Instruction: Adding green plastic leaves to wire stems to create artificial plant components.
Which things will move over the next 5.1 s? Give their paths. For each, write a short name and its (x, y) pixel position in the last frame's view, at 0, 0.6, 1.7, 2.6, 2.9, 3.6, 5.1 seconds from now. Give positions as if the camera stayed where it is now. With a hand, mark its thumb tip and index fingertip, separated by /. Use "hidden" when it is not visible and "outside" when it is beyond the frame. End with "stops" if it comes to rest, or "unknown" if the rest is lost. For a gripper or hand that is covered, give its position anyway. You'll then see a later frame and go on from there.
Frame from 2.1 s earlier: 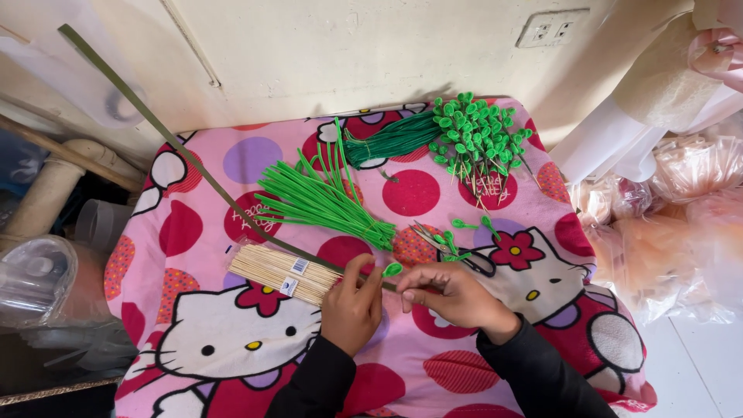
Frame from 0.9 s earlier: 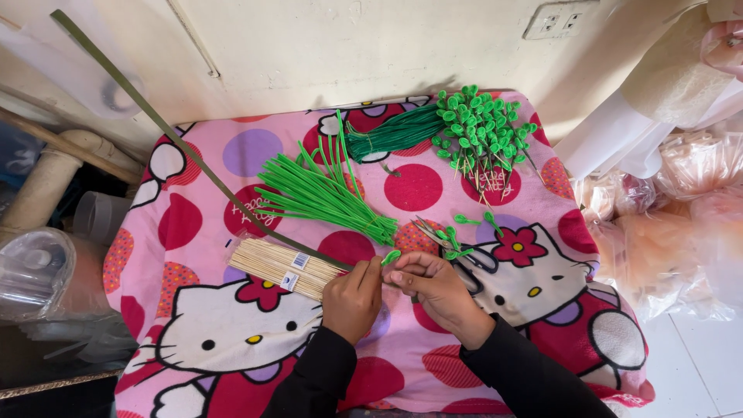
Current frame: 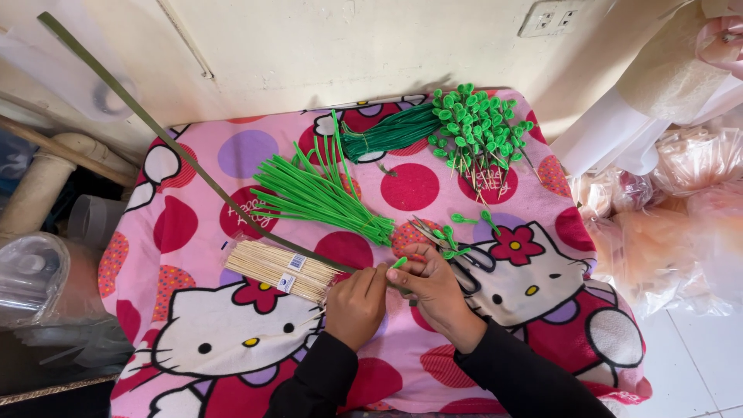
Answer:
left hand: (386, 275)/(385, 266) (383, 276)/(386, 274) (372, 269)/(374, 267) (379, 277)/(381, 269) (383, 276)/(384, 267) (375, 270)/(381, 268) (382, 272)/(387, 272)
right hand: (390, 273)/(406, 254) (391, 271)/(393, 270) (404, 260)/(398, 279) (388, 272)/(387, 273) (391, 273)/(392, 271) (387, 270)/(385, 277) (389, 268)/(387, 266)

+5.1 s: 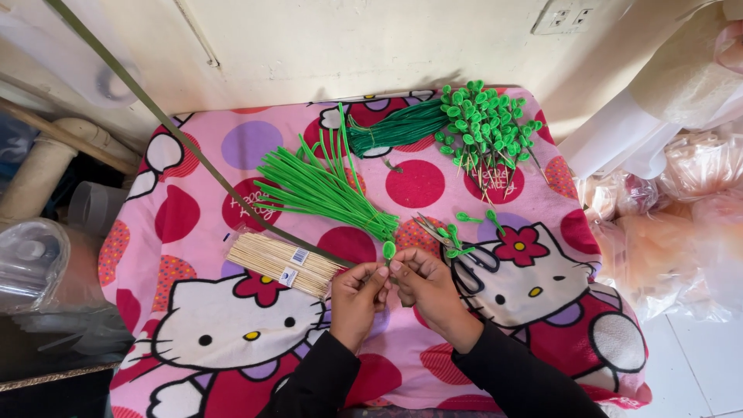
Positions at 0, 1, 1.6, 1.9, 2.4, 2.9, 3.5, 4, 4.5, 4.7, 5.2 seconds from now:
wooden skewer with green leaf tip: (385, 279) (390, 296) (390, 293) (397, 294) (398, 298) (397, 292) (402, 298) (392, 299) (388, 280) stops
left hand: (386, 269)/(391, 268) (396, 273)/(399, 286) (394, 270)/(395, 270) (404, 277)/(401, 275) (412, 286)/(399, 292) (401, 277)/(401, 278) (390, 262)/(388, 257) (386, 263)/(388, 263) (394, 271)/(394, 269) stops
right hand: (393, 265)/(392, 263) (395, 265)/(398, 276) (399, 262)/(383, 262) (402, 264)/(404, 271) (397, 266)/(406, 279) (402, 262)/(398, 272) (391, 278)/(391, 287) (388, 277)/(391, 294) (402, 258)/(395, 258) (442, 236)/(437, 232) (468, 259)/(448, 251)

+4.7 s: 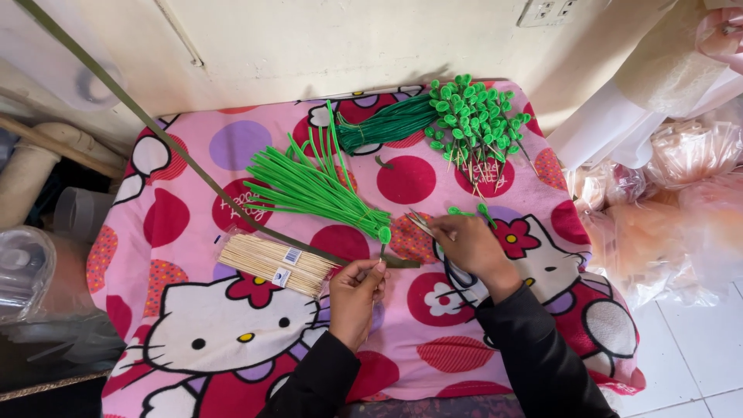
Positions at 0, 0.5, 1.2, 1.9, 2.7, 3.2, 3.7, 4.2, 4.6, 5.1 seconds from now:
small green looped leaf: (450, 249) (446, 252) (413, 250) (398, 257) (385, 257) (390, 258) (404, 245) (407, 243) (400, 254) (399, 239)
left hand: (383, 266)/(384, 266) (384, 266)/(384, 265) (386, 265)/(391, 264) (393, 268)/(395, 267) (379, 268)/(378, 282) (384, 267)/(389, 268) (395, 269)/(406, 266) (389, 267)/(394, 259) (374, 262)/(381, 253) (379, 264)/(385, 255)
right hand: (433, 231)/(428, 227) (460, 253)/(440, 246) (424, 243)/(414, 236) (399, 263)/(392, 252) (385, 260)/(382, 259) (389, 261)/(385, 260) (398, 244)/(395, 242) (412, 251)/(409, 255) (409, 251)/(406, 253) (393, 246)/(389, 253)

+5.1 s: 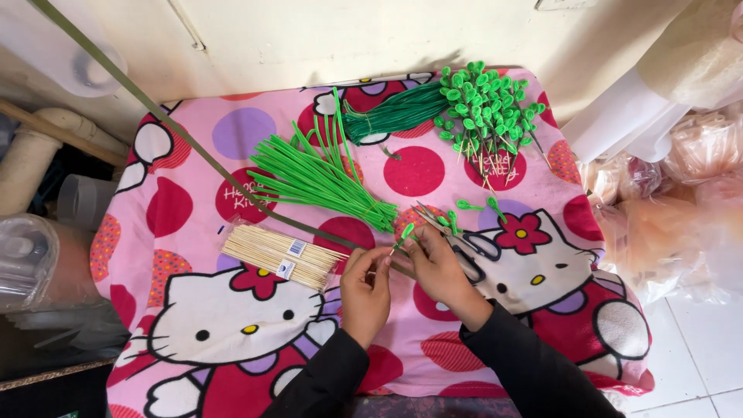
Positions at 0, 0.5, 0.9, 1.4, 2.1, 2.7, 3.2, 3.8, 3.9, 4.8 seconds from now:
wooden skewer with green leaf tip: (384, 265) (394, 273) (390, 272) (388, 274) (384, 272) (390, 281) (391, 279) (395, 290) (397, 287) (395, 277)
small green looped leaf: (406, 233) (403, 250) (402, 247) (401, 249) (392, 245) (399, 256) (398, 253) (401, 249) (403, 246) (400, 242)
left hand: (386, 258)/(392, 249) (394, 262)/(398, 249) (398, 261)/(398, 246) (390, 260)/(395, 257) (384, 258)/(390, 256) (397, 264)/(404, 268) (398, 265)/(403, 263) (404, 270)/(410, 275) (404, 267)/(410, 267) (396, 261)/(406, 264)
right hand: (399, 239)/(396, 247) (413, 247)/(409, 253) (408, 248)/(404, 253) (402, 257)/(402, 258) (395, 255)/(394, 258) (398, 258)/(393, 258) (399, 257)/(396, 261) (402, 264)/(399, 274) (399, 258)/(399, 272) (408, 248)/(401, 252)

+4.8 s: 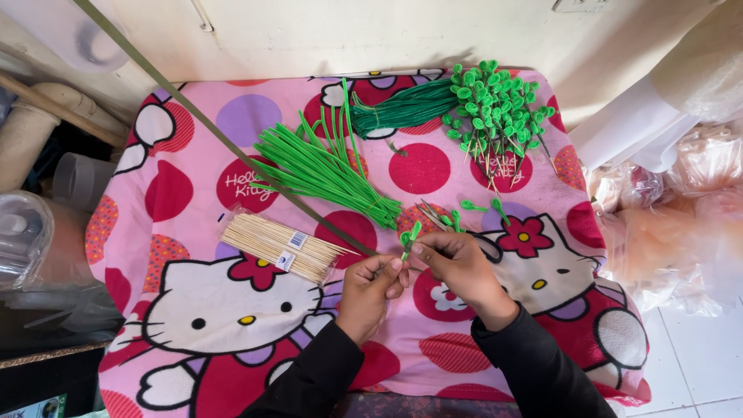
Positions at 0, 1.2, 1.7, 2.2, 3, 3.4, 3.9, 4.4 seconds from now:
long olive-green floral tape strip: (225, 142) (222, 136) (223, 135) (219, 129) (225, 133) (220, 130) (214, 134) (226, 122)
small green looped leaf: (405, 239) (407, 247) (412, 247) (401, 240) (403, 240) (404, 233) (413, 253) (384, 251)
left hand: (400, 259)/(410, 261) (404, 261)/(409, 258) (402, 273)/(414, 283) (400, 268)/(402, 285) (391, 264)/(402, 275) (394, 263)/(395, 271) (404, 279)/(418, 299) (387, 259)/(386, 250)
right hand: (414, 246)/(406, 249) (392, 255)/(393, 264) (408, 266)/(411, 282) (410, 257)/(421, 270) (411, 254)/(416, 268) (409, 256)/(417, 265) (408, 272)/(403, 283) (393, 273)/(390, 274)

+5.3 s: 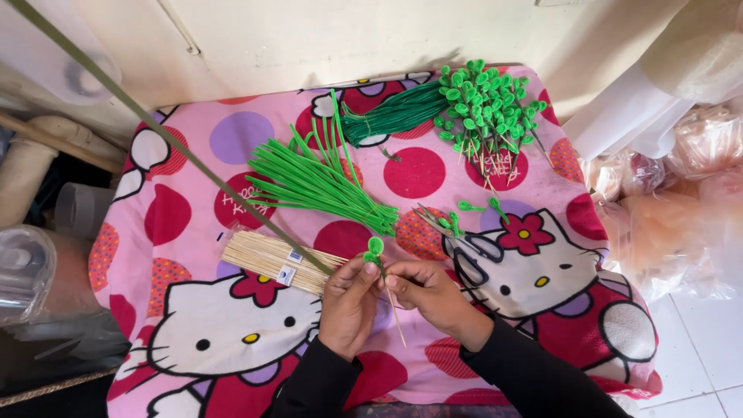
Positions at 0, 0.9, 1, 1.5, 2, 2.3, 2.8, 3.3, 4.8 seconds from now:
wooden skewer with green leaf tip: (388, 293) (396, 285) (398, 285) (379, 270) (373, 264) (378, 266) (388, 276) (389, 279) (379, 265)
long olive-green floral tape strip: (186, 151) (190, 157) (193, 153) (201, 152) (201, 145) (205, 145) (212, 151) (216, 151) (194, 162)
small green looped leaf: (370, 257) (407, 247) (405, 248) (390, 234) (387, 227) (390, 231) (396, 232) (399, 243) (399, 228)
small green looped leaf: (468, 207) (468, 207) (468, 207) (468, 207) (464, 207) (454, 204) (418, 252) (406, 258) (399, 243)
left hand: (374, 267)/(372, 264) (397, 277)/(403, 280) (398, 278)/(403, 279) (379, 267)/(383, 266) (374, 259)/(379, 261) (380, 263)/(384, 266) (401, 269)/(405, 271) (401, 271)/(403, 287) (381, 265)/(386, 253)
right hand: (388, 281)/(381, 290) (397, 270)/(393, 282) (397, 269)/(397, 283) (413, 239)/(406, 254) (467, 216)/(462, 199) (459, 210)/(457, 206) (421, 256)/(417, 248) (410, 263)/(415, 261) (402, 245)/(396, 250)

